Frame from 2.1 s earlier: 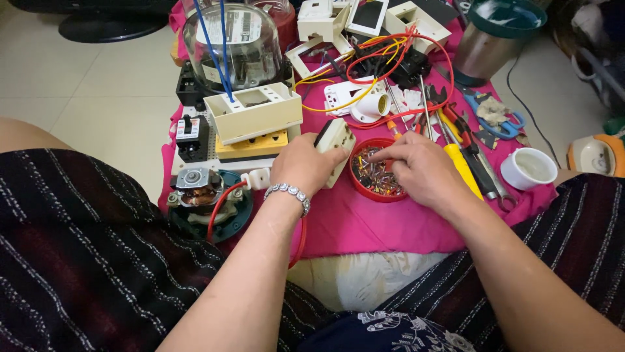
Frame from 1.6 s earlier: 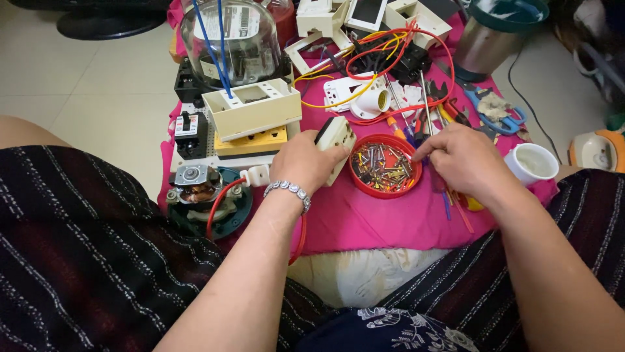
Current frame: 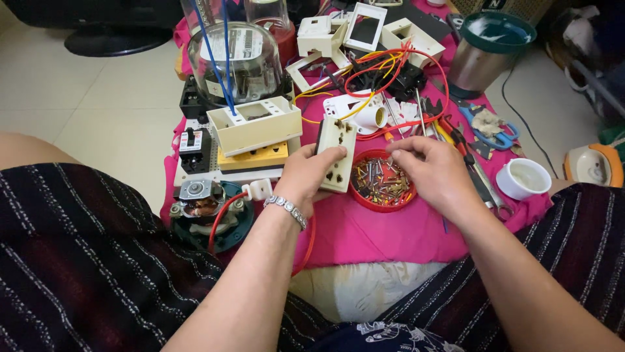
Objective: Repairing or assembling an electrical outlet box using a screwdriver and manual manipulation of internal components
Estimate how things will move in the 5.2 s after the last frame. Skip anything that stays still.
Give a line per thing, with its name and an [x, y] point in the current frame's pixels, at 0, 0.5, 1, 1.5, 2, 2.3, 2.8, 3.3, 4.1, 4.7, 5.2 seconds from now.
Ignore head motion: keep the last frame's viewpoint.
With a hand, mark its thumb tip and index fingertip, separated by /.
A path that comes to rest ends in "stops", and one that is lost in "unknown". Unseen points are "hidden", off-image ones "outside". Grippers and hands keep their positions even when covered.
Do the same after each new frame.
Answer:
cream multi-socket outlet box with black back: [336, 154] [334, 151] [337, 146] [341, 144] [347, 140] [346, 142] [346, 141] [348, 142] [343, 153] [339, 160] [339, 160]
small metal screw: hidden [370, 150] [351, 157] [349, 160] hidden hidden hidden hidden hidden hidden hidden
left hand: [346, 150]/[325, 149] [344, 141]/[324, 151] [344, 135]/[326, 143] [354, 144]/[335, 143] [355, 147]/[339, 139] [354, 152]/[339, 145] [354, 151]/[337, 141] [355, 153]/[338, 141] [350, 155]/[331, 149] [346, 161]/[327, 153] [346, 156]/[326, 153]
right hand: [398, 158]/[389, 151] [379, 160]/[378, 148] [363, 165]/[358, 155] [356, 170]/[354, 162] [355, 166]/[362, 170] [351, 175]/[360, 177] [353, 169]/[359, 178] [357, 167]/[359, 182] [370, 162]/[372, 172] [403, 168]/[395, 161] [403, 166]/[391, 164]

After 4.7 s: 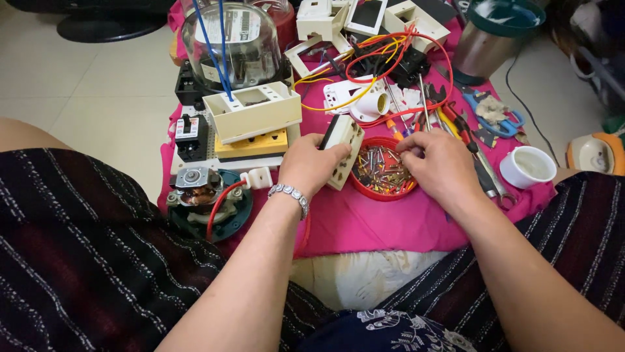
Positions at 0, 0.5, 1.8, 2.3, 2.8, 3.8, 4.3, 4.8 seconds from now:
right hand: [407, 159]/[399, 152] [406, 157]/[394, 156] [416, 156]/[400, 152] [386, 164]/[383, 158] [392, 160]/[386, 154] [401, 155]/[392, 152] [423, 156]/[406, 153] [432, 161]/[403, 170]

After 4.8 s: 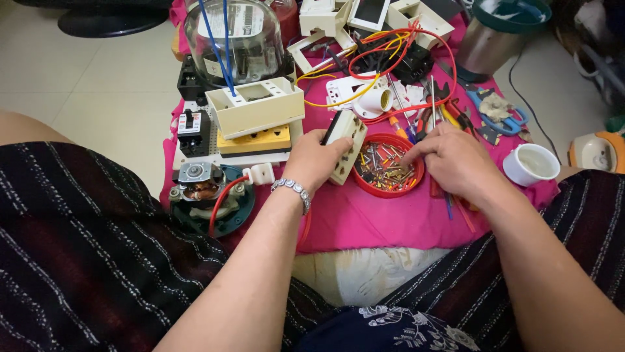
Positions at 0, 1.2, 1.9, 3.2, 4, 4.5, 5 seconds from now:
small metal screw: hidden hidden [378, 176] [385, 121] [368, 133] [364, 136] hidden
left hand: [352, 143]/[332, 139] [349, 142]/[330, 138] [351, 144]/[333, 138] [356, 143]/[339, 136] [360, 144]/[349, 132] [364, 146]/[347, 129] [353, 129]/[334, 111]
right hand: [434, 156]/[404, 165] [398, 173]/[389, 172] [387, 180]/[384, 177] [390, 129]/[394, 118] [370, 128]/[388, 111] [365, 138]/[368, 111] [432, 150]/[439, 149]

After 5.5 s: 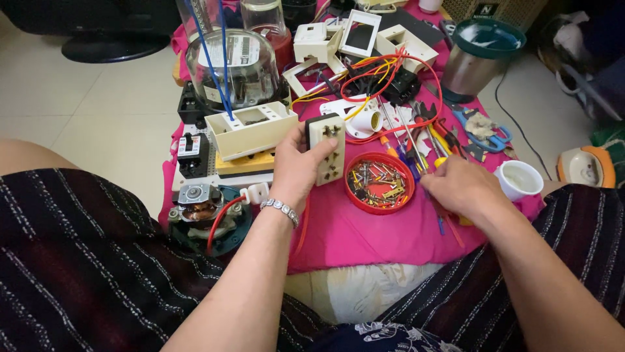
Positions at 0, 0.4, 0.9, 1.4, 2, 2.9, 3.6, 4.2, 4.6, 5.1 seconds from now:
long screwdriver with red handle: [421, 159] [453, 152] [443, 195] [437, 194] [427, 203] [422, 214] [418, 205] [422, 208] [424, 207] [427, 212]
right hand: [420, 182]/[434, 187] [451, 180]/[458, 161] [445, 227]/[435, 200] [443, 226]/[433, 196] [450, 215]/[433, 233] [441, 216]/[426, 243] [447, 214]/[419, 223] [429, 231]/[419, 223] [433, 224]/[418, 221] [441, 210]/[408, 219]

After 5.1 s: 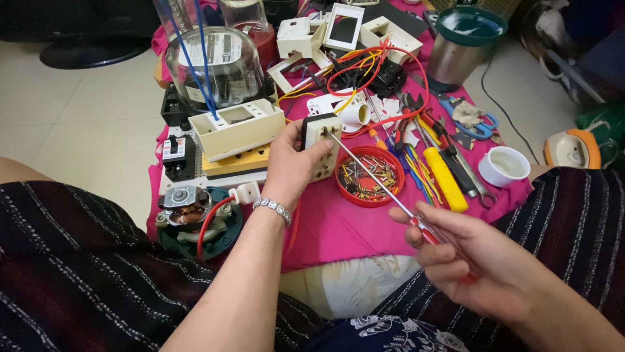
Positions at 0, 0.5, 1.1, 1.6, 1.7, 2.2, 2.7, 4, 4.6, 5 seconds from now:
cream multi-socket outlet box with black back: [321, 147] [324, 141] [329, 139] [339, 124] [337, 121] [320, 129] [333, 141] stops
long screwdriver with red handle: [402, 206] [404, 166] [364, 134] [371, 135] [367, 130] [400, 183] [404, 212] [404, 214] [405, 216] [406, 221]
small metal screw: hidden [331, 152] [335, 153] [342, 136] [339, 135] [323, 142] [332, 156] stops
left hand: [327, 148]/[319, 127] [315, 120]/[315, 120] [334, 116]/[314, 116] [349, 150]/[321, 128] [346, 146]/[319, 122] [324, 150]/[302, 123] [326, 164]/[319, 133] [327, 170]/[320, 135] stops
right hand: [426, 202]/[395, 213] [398, 189]/[390, 188] [337, 145]/[351, 143] [346, 129]/[363, 139] [345, 130]/[361, 139] [404, 207]/[402, 177] [417, 241]/[410, 216] [425, 226]/[418, 233] [414, 236]/[409, 229] [426, 219]/[412, 242]

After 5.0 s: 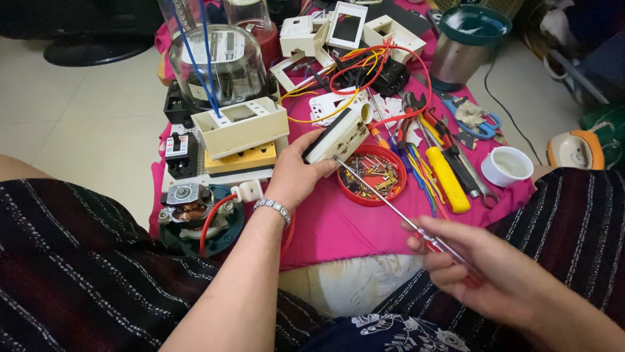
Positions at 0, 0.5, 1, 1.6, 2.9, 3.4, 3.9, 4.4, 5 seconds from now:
right hand: [427, 219]/[414, 242] [431, 217]/[420, 230] [429, 222]/[395, 225] [430, 219]/[418, 230] [409, 236]/[403, 233] [420, 209]/[410, 244] [430, 210]/[395, 213] [420, 227]/[410, 214] [423, 227]/[412, 211]

